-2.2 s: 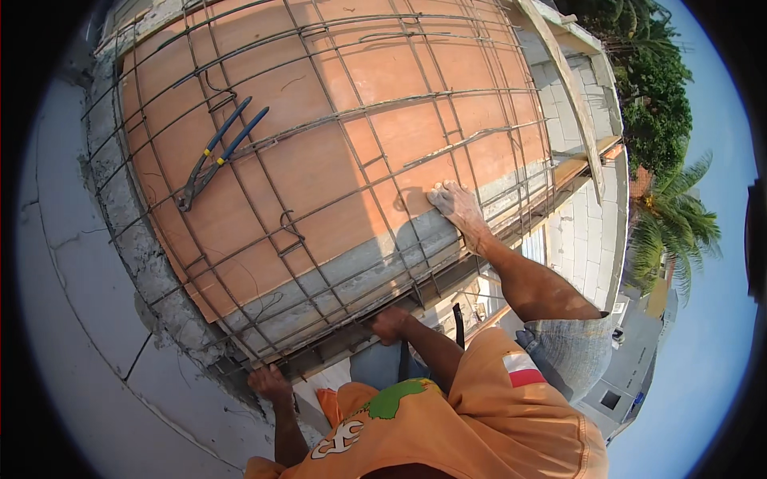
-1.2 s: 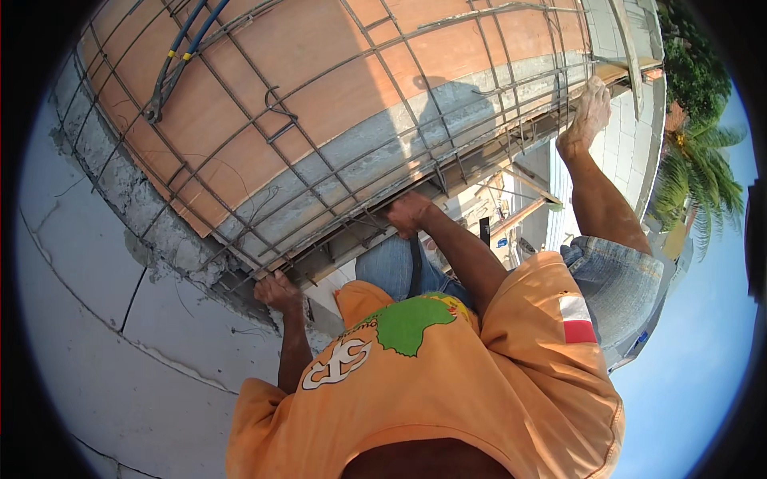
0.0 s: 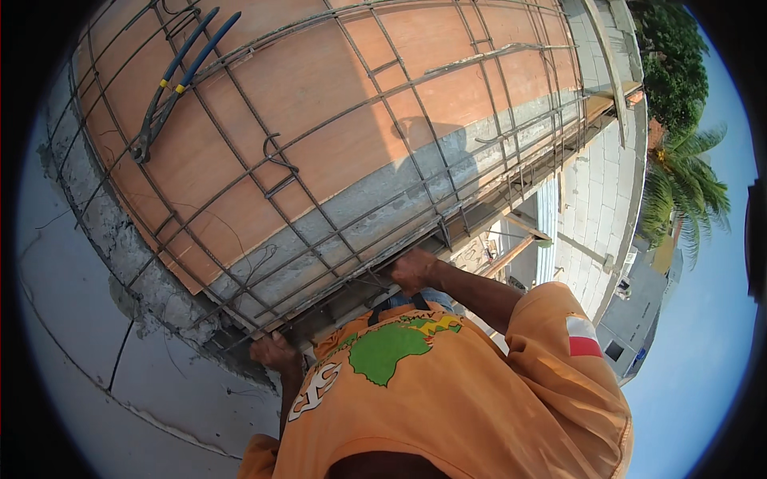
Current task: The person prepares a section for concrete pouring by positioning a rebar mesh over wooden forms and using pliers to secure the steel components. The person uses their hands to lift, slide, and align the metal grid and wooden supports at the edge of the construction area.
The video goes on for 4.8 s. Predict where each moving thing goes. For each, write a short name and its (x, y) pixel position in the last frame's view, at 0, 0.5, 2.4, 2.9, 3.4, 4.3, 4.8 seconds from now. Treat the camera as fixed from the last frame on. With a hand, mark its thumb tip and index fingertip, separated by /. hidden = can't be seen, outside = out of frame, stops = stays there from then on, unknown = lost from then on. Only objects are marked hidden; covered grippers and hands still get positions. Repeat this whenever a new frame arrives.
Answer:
left hand: (275, 329)/(271, 330) (272, 332)/(270, 336) (237, 329)/(224, 322) (240, 336)/(219, 321) (247, 325)/(231, 313) (254, 320)/(252, 319) (258, 314)/(256, 316)
right hand: (409, 285)/(408, 275) (404, 288)/(404, 277) (386, 241)/(390, 256) (363, 275)/(365, 272) (351, 260)/(355, 258) (395, 262)/(381, 251) (392, 260)/(389, 241)

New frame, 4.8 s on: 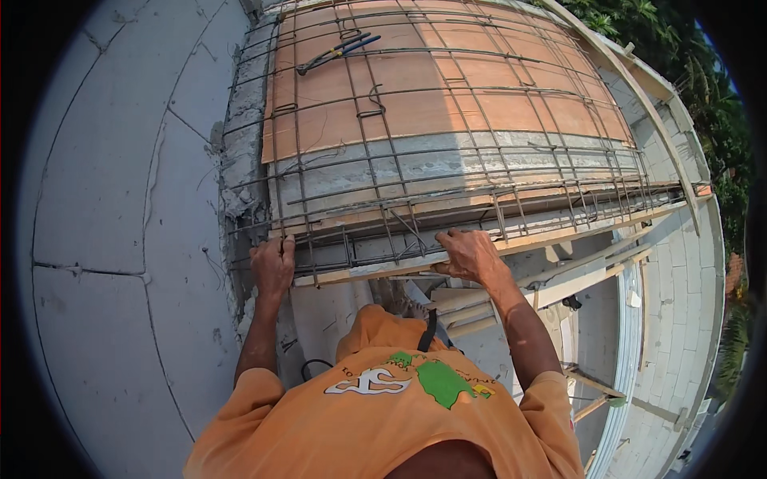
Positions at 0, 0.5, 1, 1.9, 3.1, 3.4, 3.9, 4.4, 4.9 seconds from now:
right hand: (442, 261)/(444, 235) (444, 266)/(445, 236) (346, 117)/(331, 112) (357, 144)/(351, 145) (703, 255)/(709, 242) (628, 352)/(629, 350) (541, 348)/(540, 345) (528, 338)/(526, 337) (506, 354)/(505, 355)

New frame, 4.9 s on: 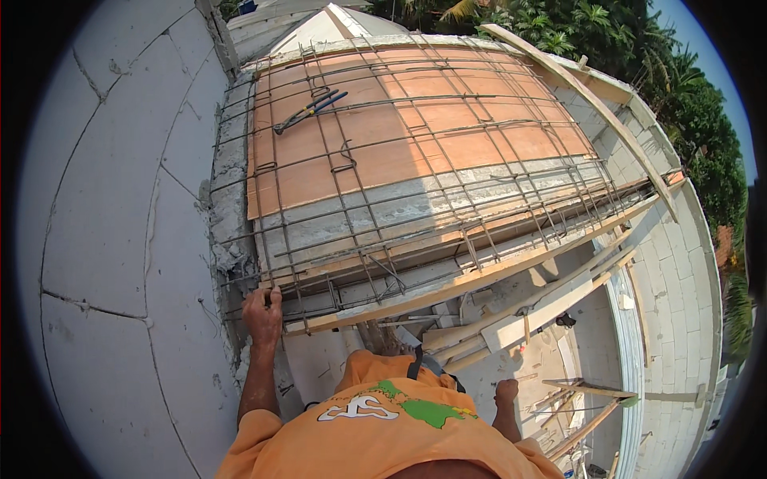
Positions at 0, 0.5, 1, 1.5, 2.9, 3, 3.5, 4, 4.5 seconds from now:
right hand: (503, 379)/(502, 381) (488, 377)/(492, 376) (486, 373)/(485, 376) stops

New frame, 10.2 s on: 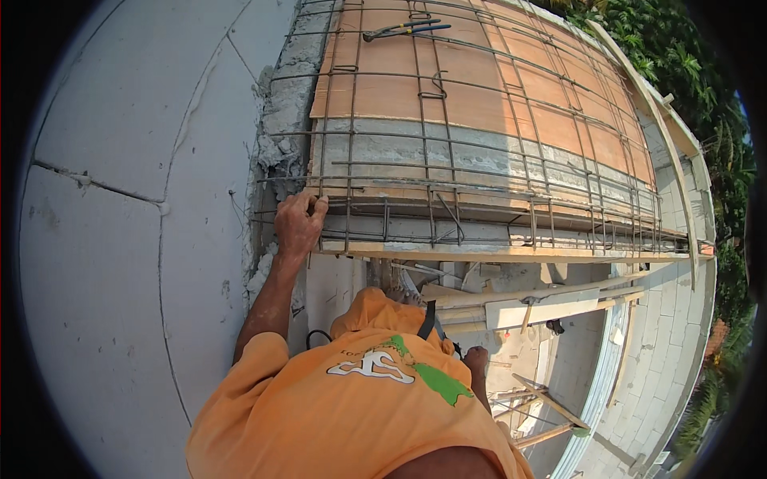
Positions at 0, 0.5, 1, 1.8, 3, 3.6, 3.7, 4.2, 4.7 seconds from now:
left hand: (325, 197)/(316, 204) (325, 195)/(314, 198) (323, 195)/(314, 201) (320, 190)/(311, 182) (433, 122)/(422, 95) (424, 116)/(423, 92) (425, 116)/(423, 92) (424, 120)/(420, 95) (425, 123)/(421, 102)
right hand: (472, 348)/(468, 350) (472, 350)/(467, 351) (471, 349)/(467, 349) (473, 350)/(469, 350) (598, 315)/(598, 307) (607, 154)/(611, 142) (599, 138)/(603, 126) (554, 147)/(551, 133) (462, 59)/(462, 51)

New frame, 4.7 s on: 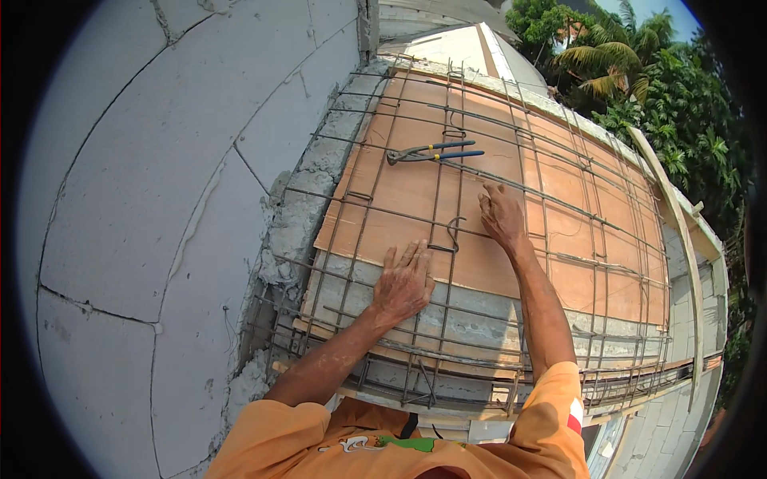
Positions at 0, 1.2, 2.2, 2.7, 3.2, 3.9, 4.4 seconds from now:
left hand: (428, 271)/(428, 246) (428, 280)/(425, 271) (430, 279)/(426, 273) (429, 293)/(433, 268) (424, 285)/(429, 259) (417, 275)/(428, 249) (422, 269)/(422, 244)
right hand: (485, 194)/(487, 183) (450, 103)/(457, 104) (440, 105)/(452, 110) (442, 106)/(452, 108) (567, 182)/(568, 175) (554, 369)/(566, 357) (520, 379)/(536, 370)

